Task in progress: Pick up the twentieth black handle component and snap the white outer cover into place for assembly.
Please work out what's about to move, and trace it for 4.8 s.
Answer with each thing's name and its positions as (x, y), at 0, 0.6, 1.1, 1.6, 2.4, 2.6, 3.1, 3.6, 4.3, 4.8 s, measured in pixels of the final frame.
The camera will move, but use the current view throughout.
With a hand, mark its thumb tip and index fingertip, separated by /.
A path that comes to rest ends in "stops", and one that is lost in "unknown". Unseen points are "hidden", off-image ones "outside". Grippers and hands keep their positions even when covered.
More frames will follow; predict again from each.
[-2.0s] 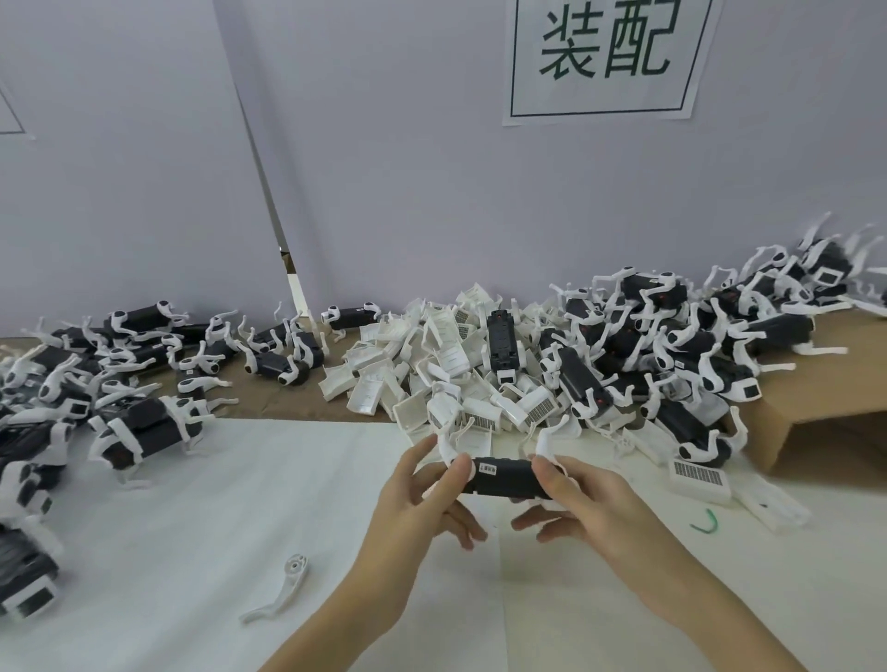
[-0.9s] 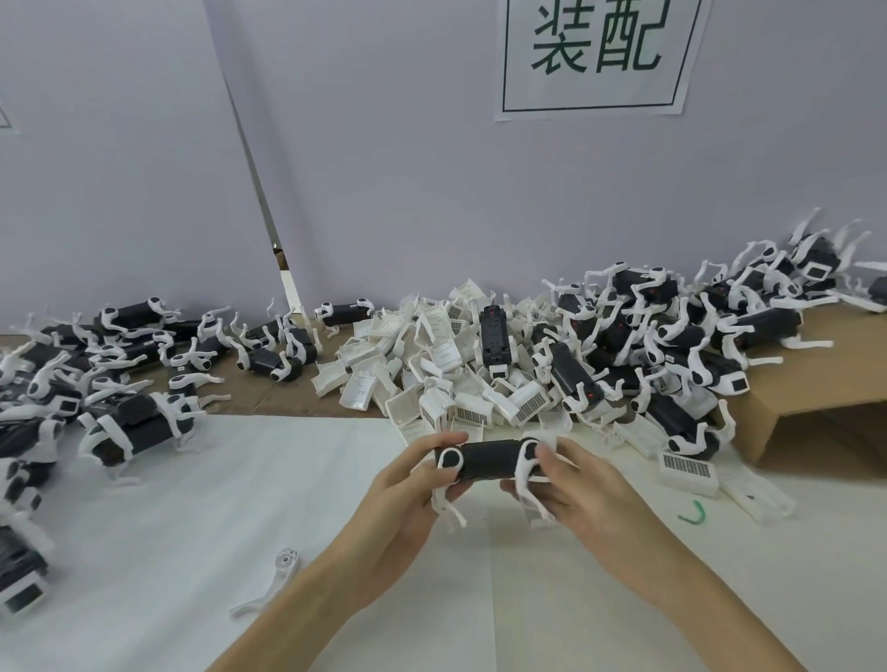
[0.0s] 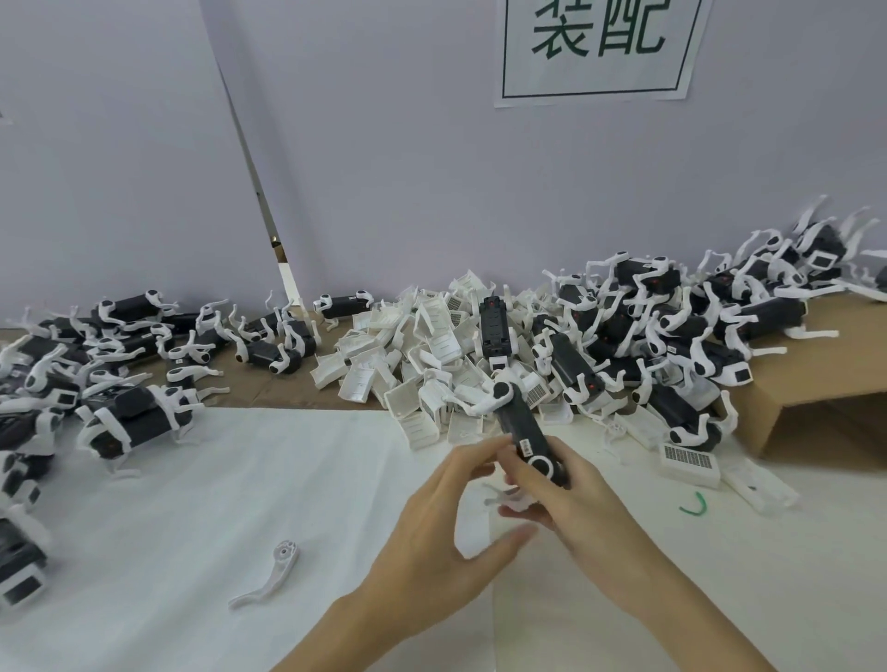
black toy body with white legs: (528, 435) (501, 455) (497, 480) (496, 456) (493, 490) (496, 481) (480, 467) (478, 459) (489, 459) (390, 431)
left hand: (528, 519)/(506, 433) (452, 428)/(456, 449) (464, 447)/(460, 463) (462, 471)/(454, 410) (479, 459)/(489, 449) (516, 518)/(492, 433) (464, 502)/(460, 425) (462, 477)/(437, 408) (437, 430)/(467, 435) (361, 411)/(363, 428)
right hand: (502, 458)/(498, 444) (542, 421)/(515, 445) (529, 434)/(522, 483) (515, 509)/(511, 413) (493, 510)/(468, 452) (485, 507)/(477, 446) (504, 501)/(511, 422) (533, 442)/(511, 464) (503, 482)/(498, 465) (555, 445)/(551, 408)

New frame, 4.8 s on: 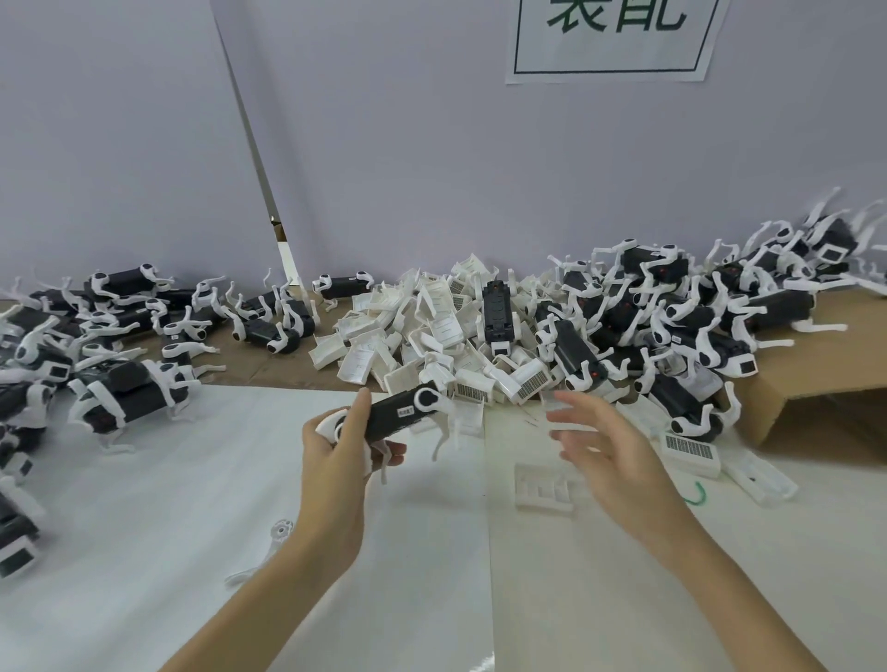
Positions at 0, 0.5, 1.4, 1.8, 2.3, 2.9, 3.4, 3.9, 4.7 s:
black toy body with white legs: (391, 413) (409, 431) (470, 473) (478, 484) (470, 489) (469, 465) (476, 479) (504, 494) (477, 471)
white cover with grid panel: (543, 488) (535, 441) (495, 469) (505, 477) (507, 471) (502, 467) (506, 484) (523, 471) (503, 458)
left hand: (362, 391)/(363, 409) (391, 403)/(382, 416) (439, 467)/(438, 429) (455, 481)/(456, 440) (464, 466)/(446, 421) (470, 472)/(459, 417) (471, 472)/(466, 434) (506, 513)/(498, 447) (487, 484)/(473, 427)
right hand: (558, 432)/(555, 394) (518, 456)/(527, 438) (472, 490)/(470, 440) (472, 503)/(470, 457) (454, 534)/(462, 443) (482, 488)/(487, 414) (498, 469)/(487, 432) (534, 435)/(502, 455) (479, 497)/(489, 409)

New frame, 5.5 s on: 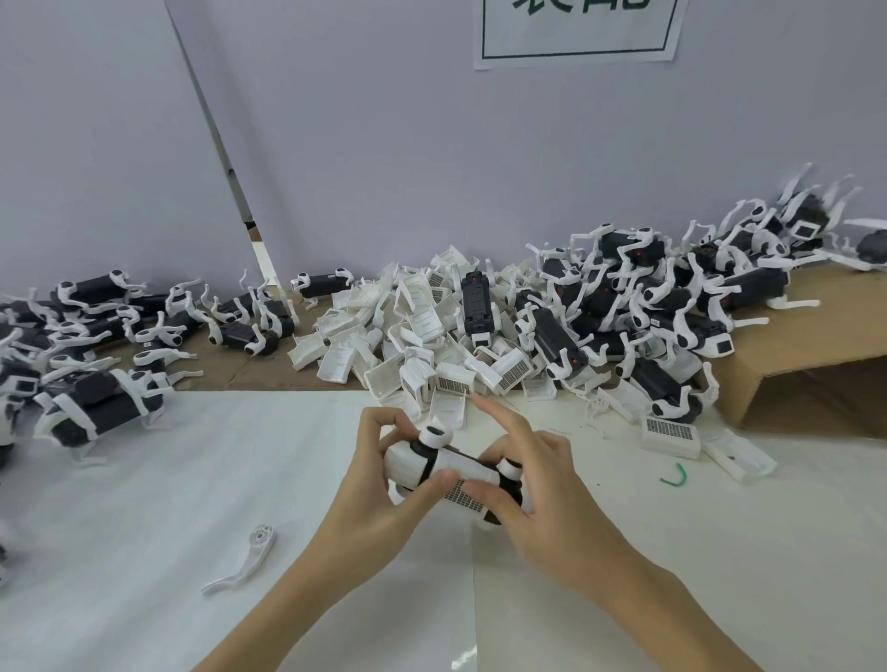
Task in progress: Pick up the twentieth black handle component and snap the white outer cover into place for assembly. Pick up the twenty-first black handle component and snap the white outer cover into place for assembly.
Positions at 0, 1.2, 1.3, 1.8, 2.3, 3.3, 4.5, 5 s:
black toy body with white legs: (452, 478) (445, 468) (446, 461) (464, 439) hidden hidden hidden hidden
white cover with grid panel: (466, 484) (465, 457) (467, 449) (471, 419) hidden hidden hidden hidden
black toy body with white legs: (93, 389) (93, 389) (93, 389) (93, 389) (93, 389) (266, 363) (481, 408) (480, 427)
left hand: (455, 471)/(415, 426) (491, 488)/(443, 437) (460, 450)/(438, 433) (385, 410)/(425, 415) (440, 442)/(457, 455) (300, 398)/(296, 356) (429, 398)/(451, 406) (456, 419)/(448, 425)
right hand: (468, 483)/(480, 395) (486, 445)/(463, 421) (483, 432)/(466, 415) (510, 411)/(484, 422) (585, 313)/(546, 327) (477, 370)/(448, 377) (505, 409)/(501, 433) (525, 415)/(510, 416)

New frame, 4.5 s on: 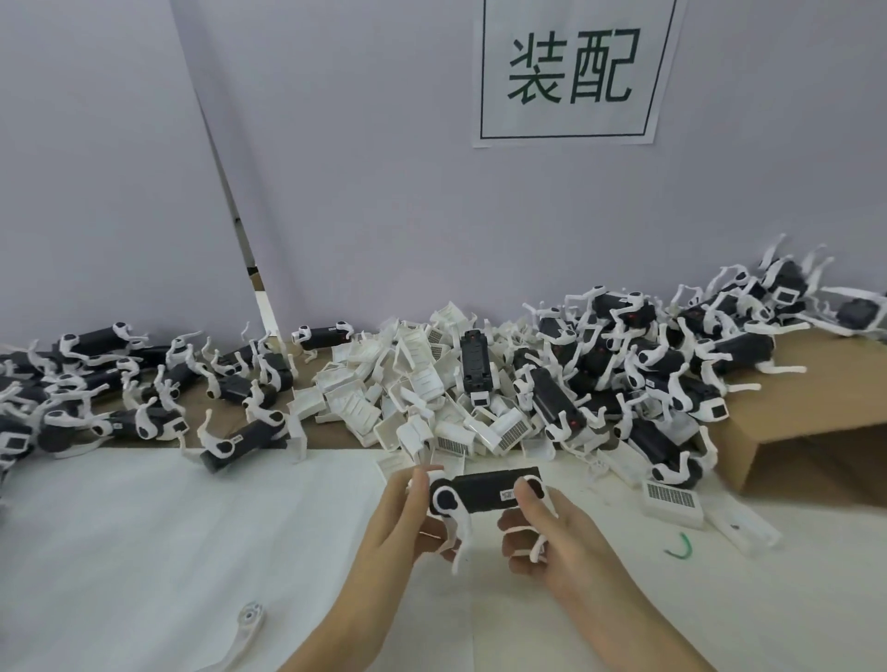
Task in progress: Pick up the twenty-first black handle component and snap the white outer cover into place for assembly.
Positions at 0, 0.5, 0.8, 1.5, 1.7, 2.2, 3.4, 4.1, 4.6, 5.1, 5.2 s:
black toy body with white legs: (485, 492) (486, 515) (495, 512) (497, 530) (505, 545) (484, 518) (465, 520) (462, 511) (466, 534) (460, 521) (458, 527)
left hand: (430, 468)/(451, 473) (457, 490)/(449, 494) (456, 500)/(450, 469) (489, 545)/(442, 439) (475, 520)/(441, 463) (458, 495)/(451, 480) (458, 503)/(470, 454) (443, 474)/(441, 485) (477, 557)/(461, 474) (478, 554)/(439, 455) (488, 549)/(439, 462)
right hand: (506, 480)/(501, 501) (526, 487)/(511, 484) (530, 500)/(526, 460) (535, 483)/(528, 478) (535, 477)/(538, 450) (524, 494)/(517, 460) (498, 509)/(469, 497) (507, 498)/(500, 453) (482, 556)/(484, 464) (495, 531)/(495, 454) (478, 545)/(471, 475)

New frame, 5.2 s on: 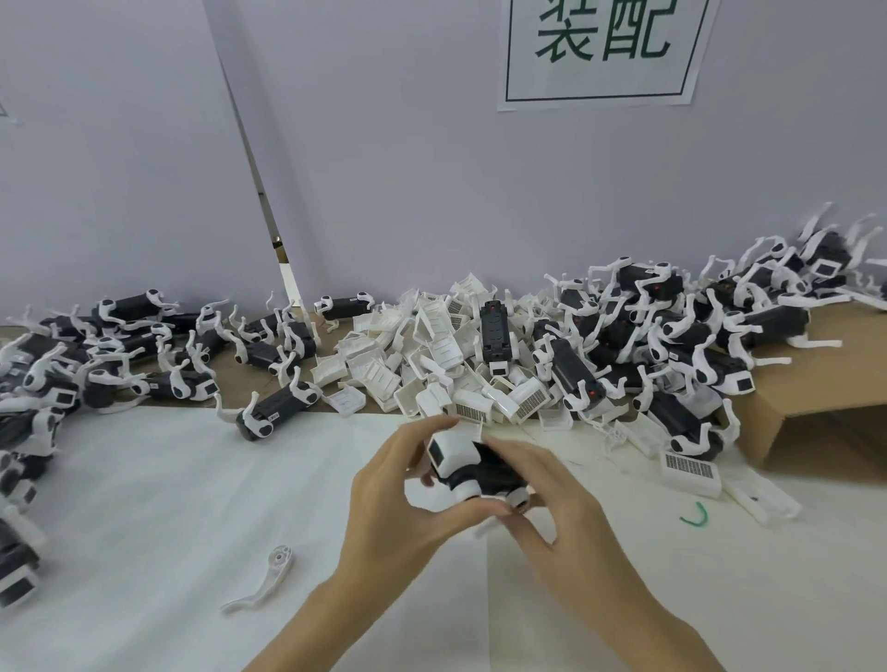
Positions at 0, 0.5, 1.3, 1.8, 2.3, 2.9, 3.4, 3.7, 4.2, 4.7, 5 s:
black toy body with white legs: (478, 468) (492, 468) (448, 466) (434, 461) (442, 467) (449, 469) (452, 472) (462, 479) (466, 497) stops
white cover with grid panel: (528, 399) (528, 399) (528, 399) (510, 408) (528, 428) (548, 427) (543, 436) (540, 436) (479, 478) (478, 483) (473, 485)
left hand: (505, 502)/(458, 422) (451, 443)/(465, 412) (406, 431)/(412, 441) (398, 424)/(401, 436) (406, 424)/(408, 436) (414, 430)/(417, 438) (421, 436)/(422, 440) (434, 446)/(431, 441) (457, 457)/(455, 449) (451, 447)/(474, 460) (443, 447)/(465, 467)
right hand: (495, 502)/(489, 436) (502, 498)/(502, 442) (506, 440)/(490, 430) (517, 414)/(516, 411) (550, 438)/(531, 442) (556, 446)/(532, 437) (563, 415)/(527, 426) (562, 405)/(520, 445) (456, 522)/(463, 427) (478, 519)/(463, 451) (475, 522)/(478, 451)

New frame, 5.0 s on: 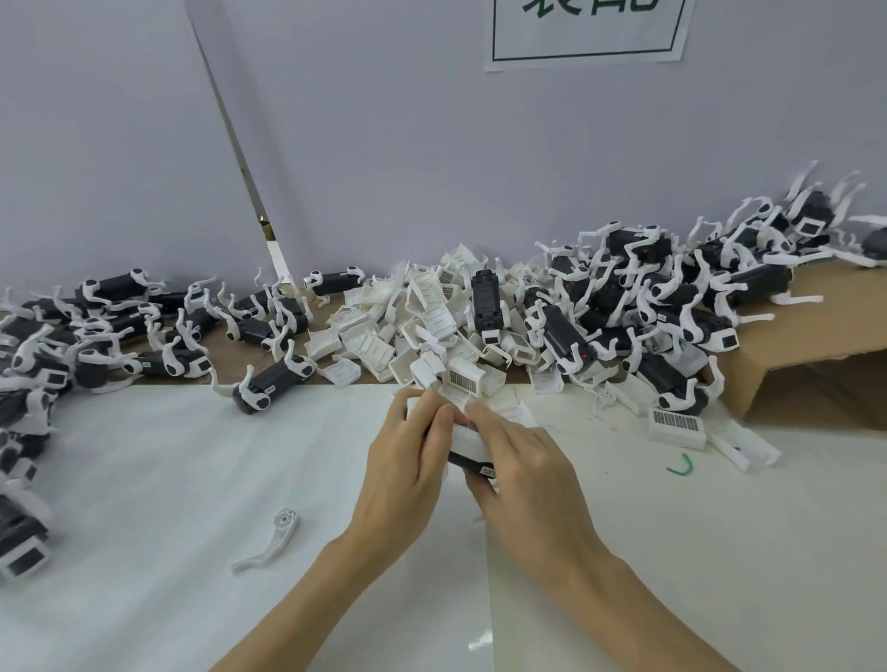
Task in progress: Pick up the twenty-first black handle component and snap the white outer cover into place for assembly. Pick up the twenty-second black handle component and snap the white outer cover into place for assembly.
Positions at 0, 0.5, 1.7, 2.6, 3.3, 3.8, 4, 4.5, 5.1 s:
black toy body with white legs: (464, 452) (481, 427) (478, 457) (480, 427) (743, 193) hidden hidden hidden hidden
white cover with grid panel: (470, 442) (498, 430) (482, 443) (486, 414) hidden hidden hidden hidden hidden
black toy body with white legs: (270, 382) (270, 382) (270, 382) (270, 382) (270, 382) (279, 379) (291, 384) (453, 426) (464, 417)
left hand: (440, 407)/(462, 426) (466, 421)/(439, 369) (485, 447)/(462, 376) (438, 387)/(446, 401) (393, 386)/(398, 386) (280, 413)/(262, 387) (271, 406)/(276, 380) (410, 415)/(432, 381) (432, 391)/(420, 353)
right hand: (472, 479)/(474, 411) (495, 455)/(496, 407) (489, 425)/(469, 428) (486, 440)/(482, 410) (596, 288)/(562, 307) (523, 399)/(491, 416) (512, 409)/(482, 426) (489, 425)/(502, 384) (515, 398)/(497, 398)

